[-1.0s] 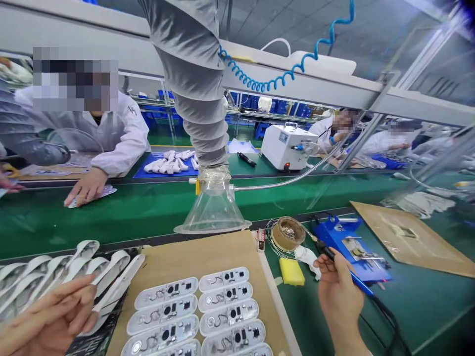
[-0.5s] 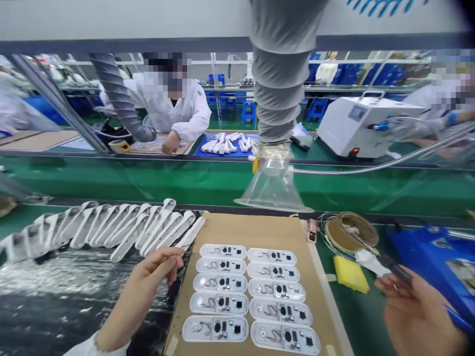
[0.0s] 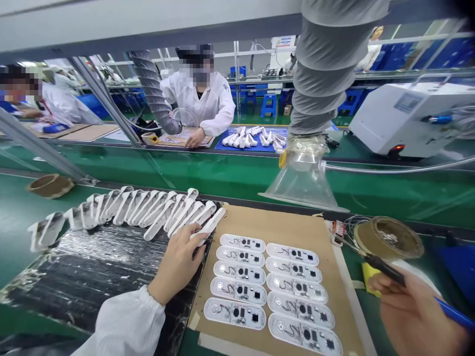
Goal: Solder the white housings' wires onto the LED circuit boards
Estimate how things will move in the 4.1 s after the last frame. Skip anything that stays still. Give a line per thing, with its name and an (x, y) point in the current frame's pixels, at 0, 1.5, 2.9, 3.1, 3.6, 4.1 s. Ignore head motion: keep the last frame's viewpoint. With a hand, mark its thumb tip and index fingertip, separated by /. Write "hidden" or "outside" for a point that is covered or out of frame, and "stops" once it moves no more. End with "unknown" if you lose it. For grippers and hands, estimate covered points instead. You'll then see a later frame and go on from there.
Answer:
blue soldering iron: (423, 295) (338, 334) (395, 321) (395, 313) (344, 280) (345, 280)
white plastic housing: (209, 226) (209, 239) (249, 239) (269, 236) (302, 250) (305, 253)
left hand: (201, 243)/(208, 238) (219, 272)/(213, 268) (247, 245)/(240, 264) (271, 239)/(263, 255) (306, 254)/(304, 267) (310, 258)/(307, 269)
right hand: (397, 271)/(385, 267) (320, 334)/(316, 302) (369, 300)/(370, 276) (366, 290)/(361, 270) (322, 265)/(321, 247) (322, 264)/(323, 250)

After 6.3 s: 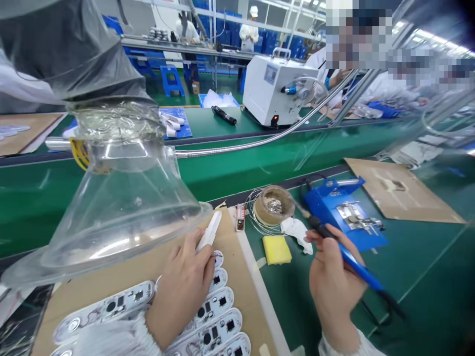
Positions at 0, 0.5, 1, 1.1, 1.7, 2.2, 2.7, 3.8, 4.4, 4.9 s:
blue soldering iron: (343, 253) (300, 263) (280, 265) (280, 265) (281, 267) (282, 265) (282, 265) (280, 265) (283, 267) (291, 267)
right hand: (323, 235)/(321, 228) (285, 253)/(280, 250) (263, 259)/(260, 258) (263, 259)/(259, 258) (263, 261)/(260, 258) (263, 262)/(260, 258) (264, 261)/(260, 255) (262, 263)/(259, 257) (264, 263)/(261, 256) (272, 261)/(270, 256)

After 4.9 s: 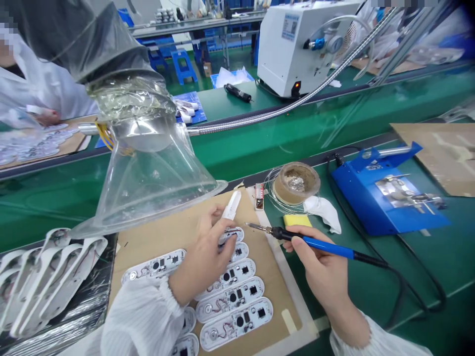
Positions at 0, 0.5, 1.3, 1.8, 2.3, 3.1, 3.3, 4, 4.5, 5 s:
blue soldering iron: (312, 242) (314, 243) (308, 251) (304, 248) (301, 247) (300, 249) (301, 248) (304, 249) (303, 250) (303, 254)
left hand: (229, 233)/(236, 229) (229, 228)/(235, 233) (230, 231)/(233, 238) stops
right hand: (291, 236)/(289, 231) (294, 236)/(290, 231) (289, 243)/(284, 240) (285, 243)/(281, 239) (282, 241)/(279, 237) (282, 244)/(277, 239) (281, 243)/(277, 239) (284, 242)/(279, 240) (283, 244)/(278, 240) (284, 248)/(278, 242)

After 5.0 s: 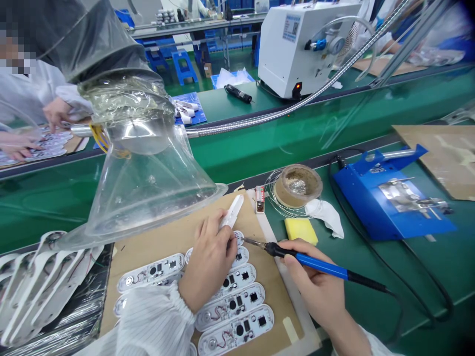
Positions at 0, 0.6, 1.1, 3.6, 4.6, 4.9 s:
blue soldering iron: (306, 260) (311, 259) (308, 260) hidden (275, 270) (283, 265)
white plastic housing: (230, 215) (231, 215) (233, 216) outside stops
white plastic housing: (71, 279) (71, 279) (71, 279) (41, 307) (223, 283) (226, 281)
left hand: (230, 235)/(232, 242) (232, 236)/(235, 240) (234, 238)/(235, 244) (43, 264)/(65, 264) (212, 284)/(216, 287) (208, 293)/(209, 305)

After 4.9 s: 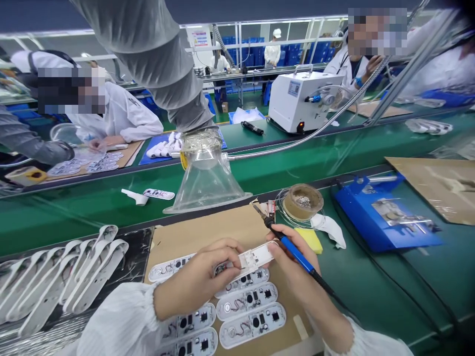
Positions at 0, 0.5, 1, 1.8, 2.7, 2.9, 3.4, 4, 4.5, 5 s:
blue soldering iron: (293, 251) (303, 249) (329, 262) (336, 267) (319, 260) (320, 262) (321, 264) (318, 262) (319, 264) (324, 266)
white plastic housing: (251, 260) (257, 250) (260, 234) (255, 230) stops
left hand: (237, 269)/(238, 276) (242, 261)/(242, 273) (247, 246)/(249, 256) (251, 248)/(253, 255) stops
right hand: (271, 241)/(272, 229) (286, 237)/(285, 219) (309, 253)/(309, 231) (315, 256)/(310, 250) (302, 252)/(296, 253) (301, 254)/(296, 255) (303, 255)/(297, 255) (301, 255)/(295, 254) (300, 258)/(295, 256) (305, 257)/(300, 256)

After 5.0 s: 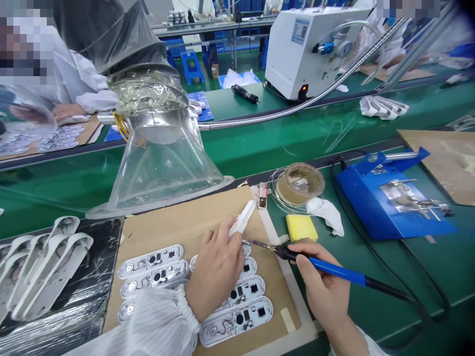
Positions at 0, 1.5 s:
blue soldering iron: (319, 264) (327, 282)
white plastic housing: (241, 220) (248, 227)
left hand: (236, 243)/(240, 247) (238, 250)/(241, 258)
right hand: (297, 253)/(291, 252) (303, 268)/(296, 268)

